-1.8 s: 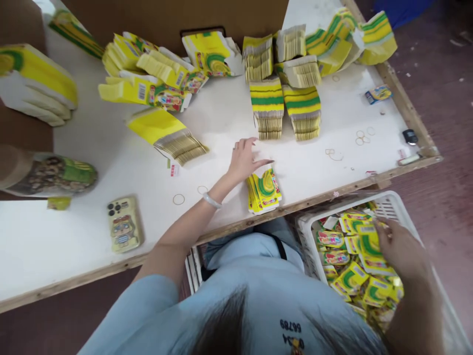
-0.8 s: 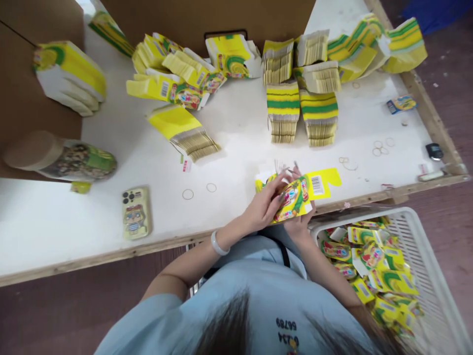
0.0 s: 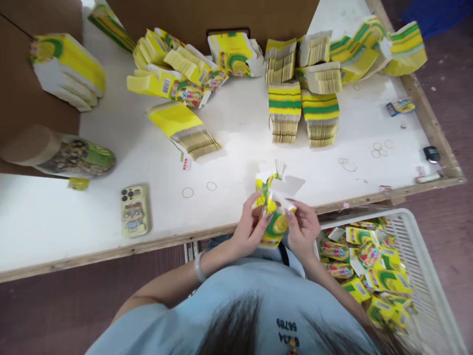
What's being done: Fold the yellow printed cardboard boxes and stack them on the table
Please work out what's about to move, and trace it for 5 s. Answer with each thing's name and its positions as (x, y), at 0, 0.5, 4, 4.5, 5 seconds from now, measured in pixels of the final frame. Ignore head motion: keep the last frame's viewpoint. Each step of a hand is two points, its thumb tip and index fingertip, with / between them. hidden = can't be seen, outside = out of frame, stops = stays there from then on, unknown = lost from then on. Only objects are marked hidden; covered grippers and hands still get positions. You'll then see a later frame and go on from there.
yellow printed cardboard box: (275, 221) (269, 247) hidden hidden hidden
yellow printed cardboard box: hidden (271, 191) (268, 173) stops
left hand: (269, 218)/(266, 191) (258, 231)/(270, 213) (264, 151)/(274, 147) (263, 150)/(273, 146) (259, 144)/(262, 147)
right hand: (288, 212)/(289, 206) (271, 246)/(271, 227) (344, 247)/(359, 240) (393, 313)/(407, 326) (379, 229)/(393, 220)

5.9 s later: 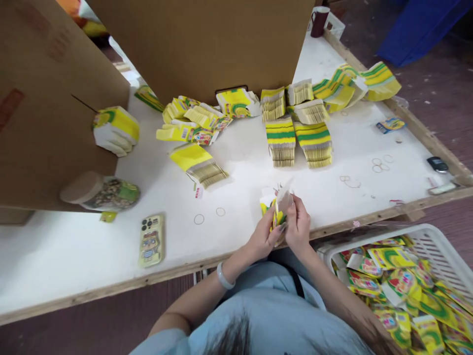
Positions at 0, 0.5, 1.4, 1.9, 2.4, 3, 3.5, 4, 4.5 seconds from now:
yellow printed cardboard box: (281, 207) (277, 228) (282, 258) (285, 232) (397, 266) hidden hidden hidden hidden
yellow printed cardboard box: hidden hidden (275, 208) (275, 208) (275, 211) (277, 194) (285, 196) (284, 228) (285, 233)
left hand: (284, 226)/(286, 201) (272, 226)/(261, 201) (278, 240)/(287, 234) (282, 215)/(288, 212) (273, 189)/(267, 183) (264, 179)/(270, 180) (285, 200)/(293, 187) (277, 214)/(281, 204) (278, 206)/(287, 209)
right hand: (288, 203)/(281, 196) (286, 218)/(291, 207) (283, 256)/(281, 236) (291, 233)/(284, 213) (395, 249)/(396, 244) (273, 190)/(274, 178) (296, 182)/(287, 185) (292, 209)/(288, 207) (291, 222)/(288, 210)

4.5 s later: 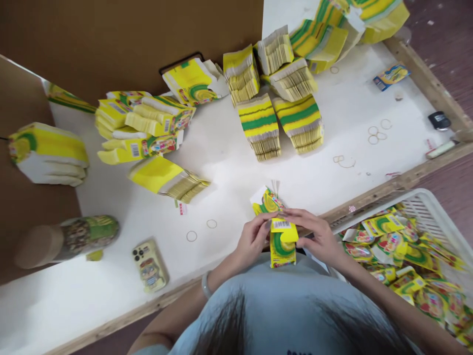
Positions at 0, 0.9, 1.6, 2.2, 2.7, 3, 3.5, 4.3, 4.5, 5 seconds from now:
yellow printed cardboard box: (268, 201) (268, 207) (273, 209) (280, 210) (283, 243) (286, 240) (285, 237) hidden hidden hidden
yellow printed cardboard box: hidden hidden hidden hidden hidden (268, 209) (268, 209) (268, 209) (264, 201) (298, 202)
left hand: (270, 224)/(280, 216) (260, 183)/(253, 182) (276, 227)/(269, 185) (276, 214)/(279, 209) (274, 235)/(280, 222) (274, 229)/(284, 214) (273, 226)/(281, 212) (256, 183)/(257, 185) (248, 187)/(248, 189) (292, 230)/(299, 201)

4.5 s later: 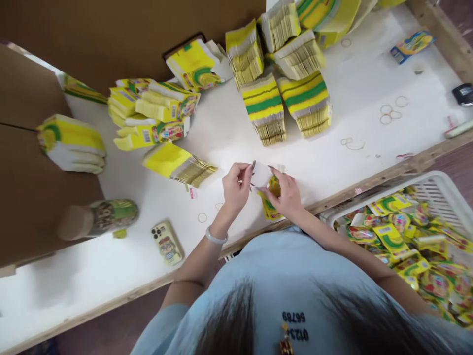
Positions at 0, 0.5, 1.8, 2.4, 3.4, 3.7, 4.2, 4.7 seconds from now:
yellow printed cardboard box: (267, 181) (300, 180) (291, 222) (297, 220) hidden hidden hidden hidden
yellow printed cardboard box: hidden hidden (278, 189) (278, 189) (299, 187) (290, 195) (292, 183) (290, 197)
left hand: (251, 167)/(252, 170) (294, 207)/(302, 181) (282, 211)/(290, 198) (278, 200)/(287, 185) (295, 216)/(288, 173) (279, 193)/(286, 194) (288, 200)/(290, 210) (283, 196)/(288, 182)
right hand: (264, 188)/(268, 169) (300, 181)/(292, 164) (290, 220)/(286, 199) (311, 208)/(301, 196) (294, 186)/(283, 174) (303, 179)/(304, 172) (302, 183)/(302, 168) (300, 186)/(297, 184)

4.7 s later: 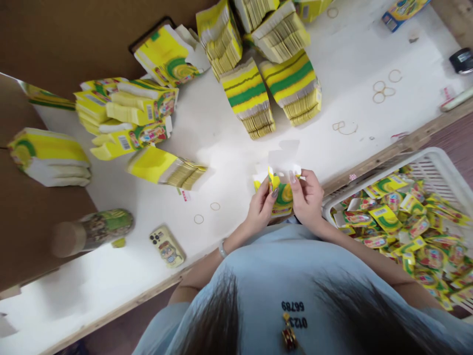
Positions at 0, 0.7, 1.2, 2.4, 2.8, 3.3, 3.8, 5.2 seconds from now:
yellow printed cardboard box: (283, 192) (283, 214) (285, 215) hidden hidden hidden hidden hidden
yellow printed cardboard box: hidden (266, 182) (266, 182) (271, 176) (298, 174) (279, 197) (281, 212) hidden
left hand: (275, 193)/(280, 177) (272, 205)/(276, 191) (277, 206)/(283, 191) (250, 163)/(262, 154) (292, 208)/(292, 170) (271, 200)/(260, 176) (268, 201)/(273, 183) (260, 161)/(265, 152)
right hand: (290, 180)/(289, 178) (295, 196)/(288, 192) (288, 214)/(280, 195) (265, 180)/(267, 163) (297, 175)/(286, 162) (288, 187)/(289, 173) (289, 195)/(286, 189) (314, 175)/(327, 146)

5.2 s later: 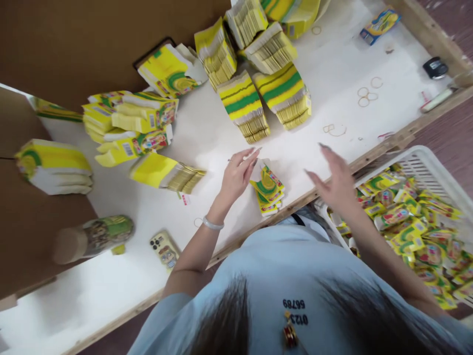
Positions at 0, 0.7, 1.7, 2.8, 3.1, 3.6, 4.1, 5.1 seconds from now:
yellow printed cardboard box: (268, 181) (281, 179) (282, 215) (385, 217) hidden hidden hidden hidden
yellow printed cardboard box: hidden hidden (265, 183) (265, 183) (277, 181) (273, 172) (281, 175) (274, 216)
left hand: (256, 162)/(261, 154) (281, 200)/(284, 178) (271, 204)/(279, 186) (265, 163)/(260, 158) (262, 168)/(261, 157) (275, 184)/(271, 189) (280, 205)/(279, 171) (268, 205)/(267, 198)

